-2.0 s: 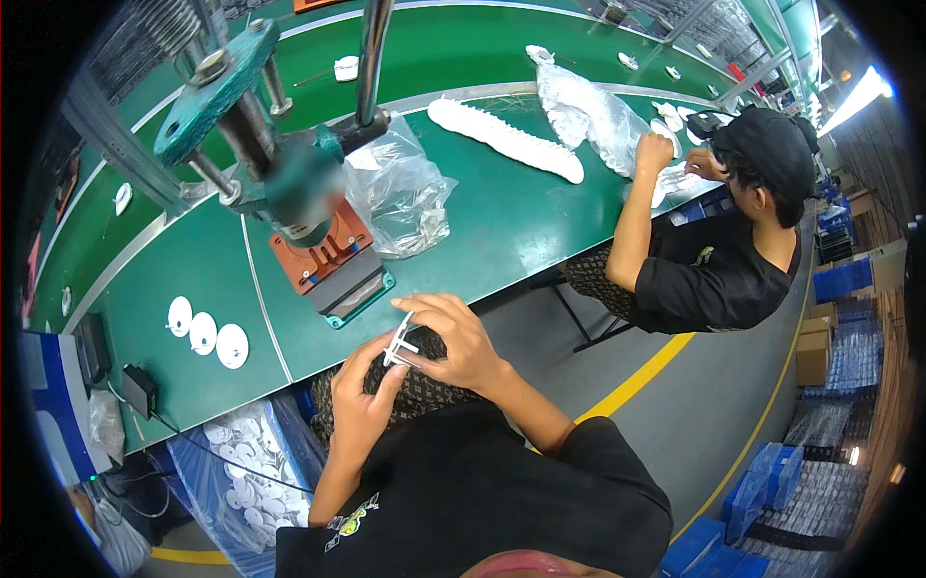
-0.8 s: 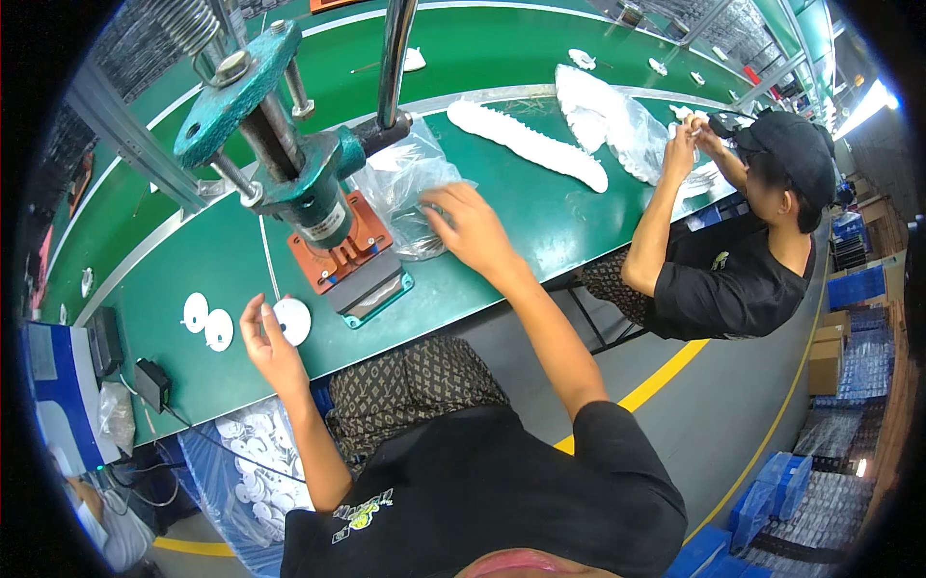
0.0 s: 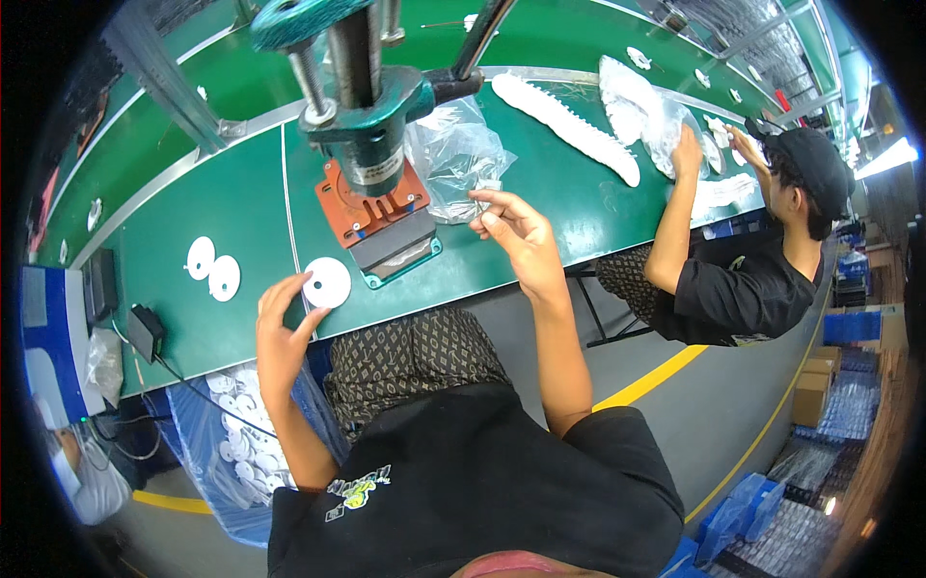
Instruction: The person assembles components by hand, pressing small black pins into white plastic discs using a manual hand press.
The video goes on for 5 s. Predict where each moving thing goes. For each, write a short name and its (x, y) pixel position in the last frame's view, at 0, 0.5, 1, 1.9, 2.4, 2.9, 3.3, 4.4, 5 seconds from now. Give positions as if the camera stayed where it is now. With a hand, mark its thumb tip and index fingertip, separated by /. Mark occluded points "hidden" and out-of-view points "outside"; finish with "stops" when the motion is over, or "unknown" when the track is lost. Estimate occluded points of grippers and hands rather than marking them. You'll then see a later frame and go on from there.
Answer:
hand press lever with red knob: (485, 36) (485, 36) (485, 36) (485, 36) (557, 176) outside stops
white plastic disc: (326, 283) (346, 284) (347, 280) (382, 183) (385, 179) (373, 230) (444, 277) hidden hidden
white plastic disc: (224, 277) (224, 277) (224, 277) (224, 277) (224, 277) (224, 277) (224, 277) (307, 286) (324, 277)
small metal pin: (479, 208) (355, 288) hidden hidden hidden hidden hidden hidden hidden
left hand: (325, 316)/(306, 275) (366, 307)/(334, 277) (357, 308)/(344, 285) (411, 211)/(371, 162) (403, 210)/(369, 154) (390, 248)/(361, 215) (428, 306)/(420, 275) (306, 258)/(294, 245) (339, 278)/(306, 246)
right hand: (482, 218)/(478, 188) (370, 292)/(370, 281) (348, 308)/(345, 292) outside (629, 308)/(638, 296) (508, 135)/(576, 60) (435, 295)/(462, 254) (503, 194)/(509, 174) (447, 150)/(452, 148)

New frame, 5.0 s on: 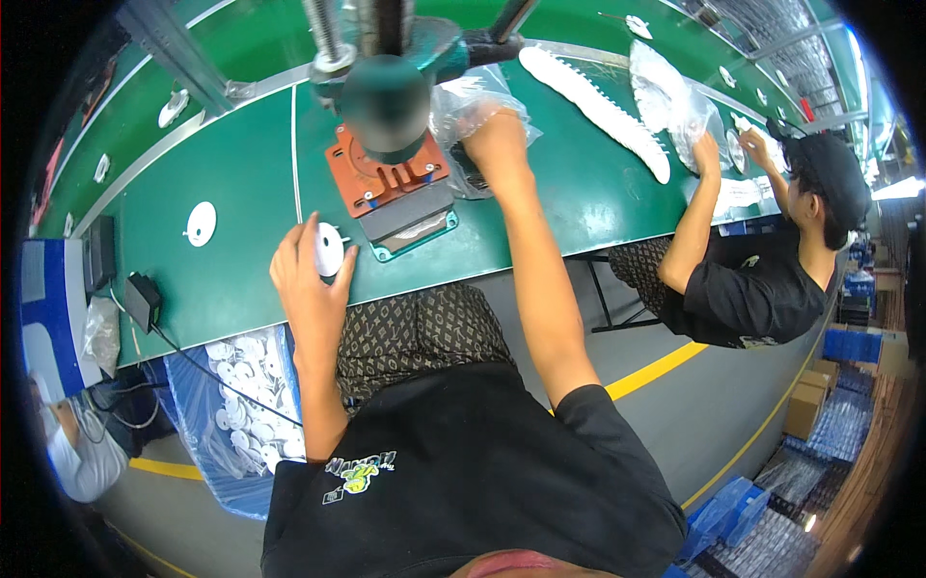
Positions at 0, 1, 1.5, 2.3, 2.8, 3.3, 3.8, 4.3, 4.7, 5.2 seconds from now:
hand press lever with red knob: (514, 17) (514, 17) (514, 17) (514, 17) (514, 17) (514, 17) (514, 17) (612, 143) (650, 17) outside
white plastic disc: (327, 250) (337, 253) (356, 273) (354, 271) (353, 271) (360, 268) (382, 149) (398, 146) (409, 150) (431, 270)
small metal pin: hidden (499, 172) (382, 275) (364, 280) (367, 275) hidden hidden hidden hidden hidden
left hand: (343, 251)/(309, 218) (347, 272)/(340, 243) (372, 294)/(362, 270) (369, 293)/(359, 269) (367, 294)/(359, 268) (378, 292)/(368, 267) (403, 191)/(385, 157) (414, 180)/(384, 119) (412, 183)/(394, 133) (402, 281)/(422, 256)
right hand: (462, 121)/(467, 119) (494, 182)/(494, 168) (392, 277)/(388, 266) (378, 280)/(377, 266) (374, 279)/(378, 265) (412, 292)/(416, 263) (551, 140)/(596, 99) (767, 342)/(716, 280) unknown

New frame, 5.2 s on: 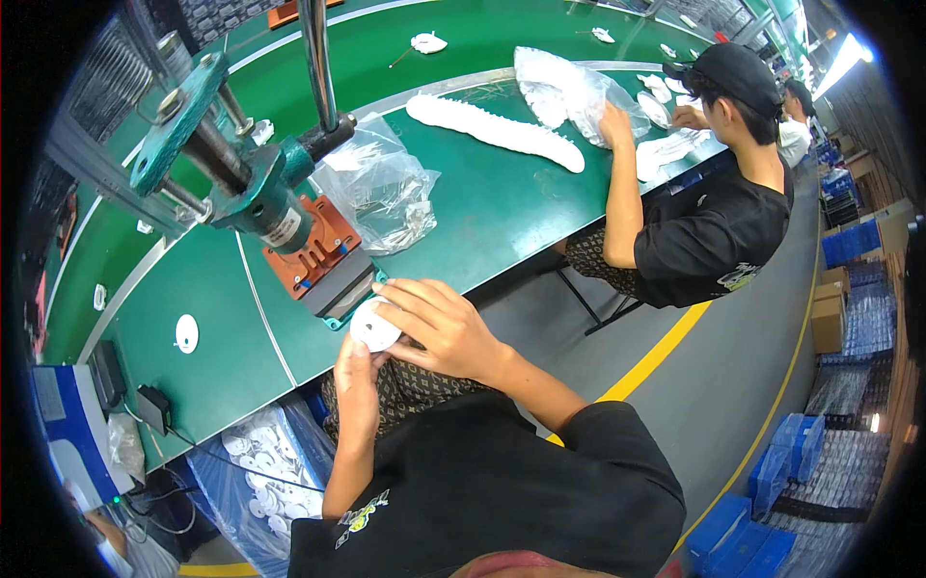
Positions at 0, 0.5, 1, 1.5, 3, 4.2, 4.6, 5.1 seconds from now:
hand press lever with red knob: (318, 65) (318, 65) (318, 65) (318, 65) (318, 65) (439, 137) (380, 7) hidden
white plastic disc: (376, 325) (591, 167) (577, 159) hidden hidden hidden hidden hidden
white plastic disc: (187, 334) (187, 334) (194, 329) (291, 327) (305, 338) (309, 236) (342, 334) (491, 144)
left hand: (354, 341)/(370, 315) (195, 347)/(177, 336) (197, 342)/(191, 333) (285, 328)/(268, 310) (321, 362)/(306, 339) (323, 257)/(294, 220) (359, 338)/(354, 316) (242, 472)/(237, 467)
right hand: (392, 346)/(381, 303) (577, 181)/(595, 151) (572, 167)/(596, 145) (400, 213)/(396, 206) (350, 363)/(340, 332) (598, 194)/(531, 162) (365, 344)/(363, 315) (480, 160)/(500, 133)

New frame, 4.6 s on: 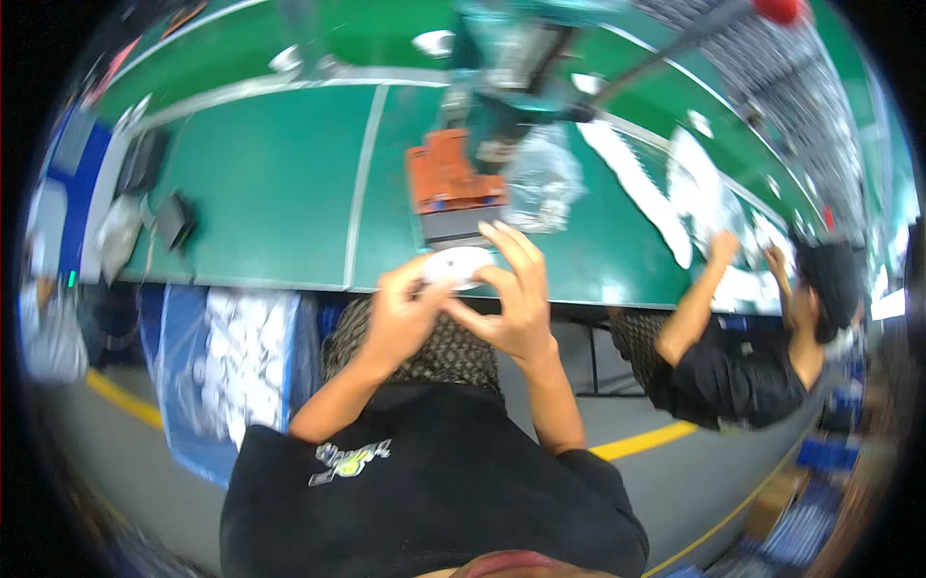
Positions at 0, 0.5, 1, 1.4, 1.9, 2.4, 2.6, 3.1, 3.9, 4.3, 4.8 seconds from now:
white plastic disc: (459, 267) (618, 196) hidden hidden hidden hidden hidden hidden hidden hidden hidden
handful of white plastic discs: hidden hidden hidden hidden hidden hidden (276, 343) (278, 340) (201, 225) (265, 139) (273, 153)
left hand: (462, 280)/(463, 258) (226, 325)/(225, 317) (269, 397)/(269, 377) (294, 352)/(261, 357) (292, 349)/(252, 345) (287, 343)/(262, 320) (292, 353)/(273, 330) (283, 351)/(273, 333) (200, 253)/(178, 210) (254, 172)/(268, 126) (247, 213)/(234, 167)
right hand: (461, 289)/(489, 264) (615, 204)/(643, 193) (587, 250)/(601, 237) (600, 258)/(606, 245) unknown

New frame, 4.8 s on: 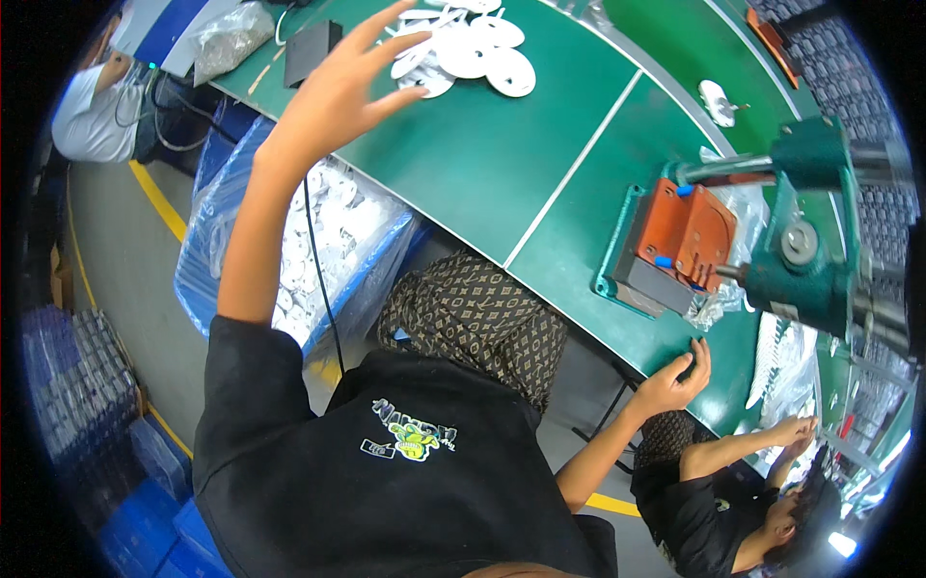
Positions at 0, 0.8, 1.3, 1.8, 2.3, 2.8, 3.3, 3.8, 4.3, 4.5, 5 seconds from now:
handful of white plastic discs: hidden hidden hidden (350, 256) (223, 189) (484, 30) hidden hidden hidden hidden hidden
white plastic disc: hidden hidden hidden hidden hidden hidden (474, 42) (548, 242) (555, 237) (562, 257) (566, 265)
small metal pin: hidden hidden hidden hidden hidden hidden hidden hidden (708, 314) (686, 310) (575, 287)
left hand: (403, 99)/(416, 36) (368, 260)/(357, 237) (375, 257)/(369, 234) (359, 247)/(348, 241) (251, 198)/(236, 169) (487, 55)/(512, 16) (457, 49)/(483, 28) (538, 265)/(571, 248) (544, 259)/(571, 241) (542, 275)/(572, 256) (549, 289)/(572, 272)
right hand: (688, 356)/(694, 343) (704, 369)/(710, 359) (707, 367)/(711, 356) (703, 364)/(706, 354) (695, 360)/(698, 350) (681, 354)/(685, 344) (695, 333)/(702, 326) (686, 231)/(692, 221) (718, 319)/(719, 301) (688, 318)/(692, 295) (578, 297)/(594, 290)

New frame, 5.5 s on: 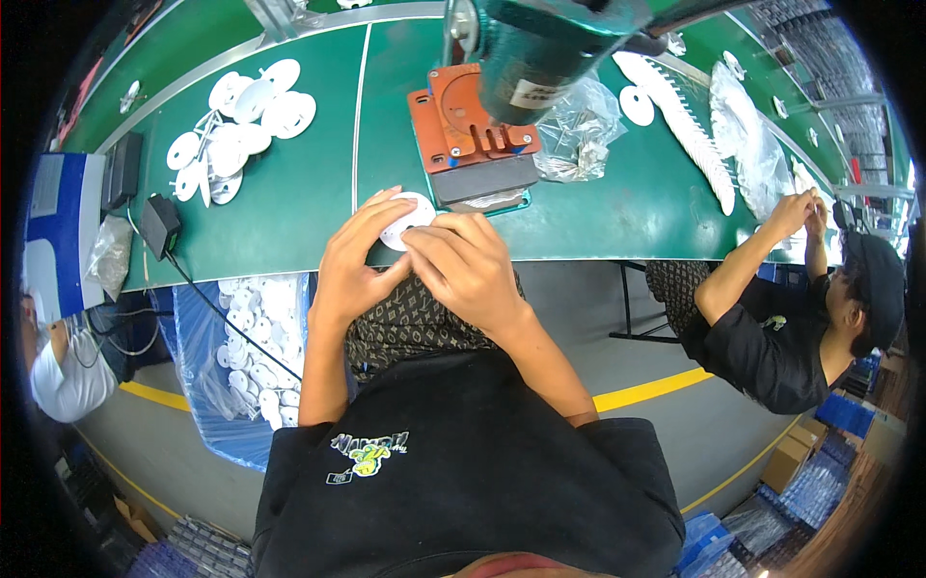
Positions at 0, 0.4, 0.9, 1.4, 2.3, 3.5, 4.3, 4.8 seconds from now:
hand press lever with red knob: (694, 12) (694, 12) (694, 12) (742, 163) (689, 12) (689, 12) hidden hidden
white plastic disc: (408, 221) (467, 166) (475, 108) (493, 115) (567, 185) hidden hidden hidden
white plastic disc: hidden hidden hidden hidden hidden (456, 315) (488, 340) (423, 235)
small metal pin: hidden hidden hidden hidden hidden hidden (550, 237) (526, 240)
left hand: (411, 249)/(415, 217) (457, 210)/(471, 181) (488, 151)/(483, 106) (508, 164)/(493, 86) (464, 232)/(472, 194) (411, 245)/(412, 218) (469, 360)/(485, 318) (417, 267)/(411, 212)
right hand: (417, 255)/(419, 235) (520, 231)/(528, 212) (613, 154)/(655, 131) (861, 328)/(867, 273) (553, 208)/(610, 169) (566, 142)/(569, 134) (541, 252)/(557, 210) (525, 248)/(533, 218)

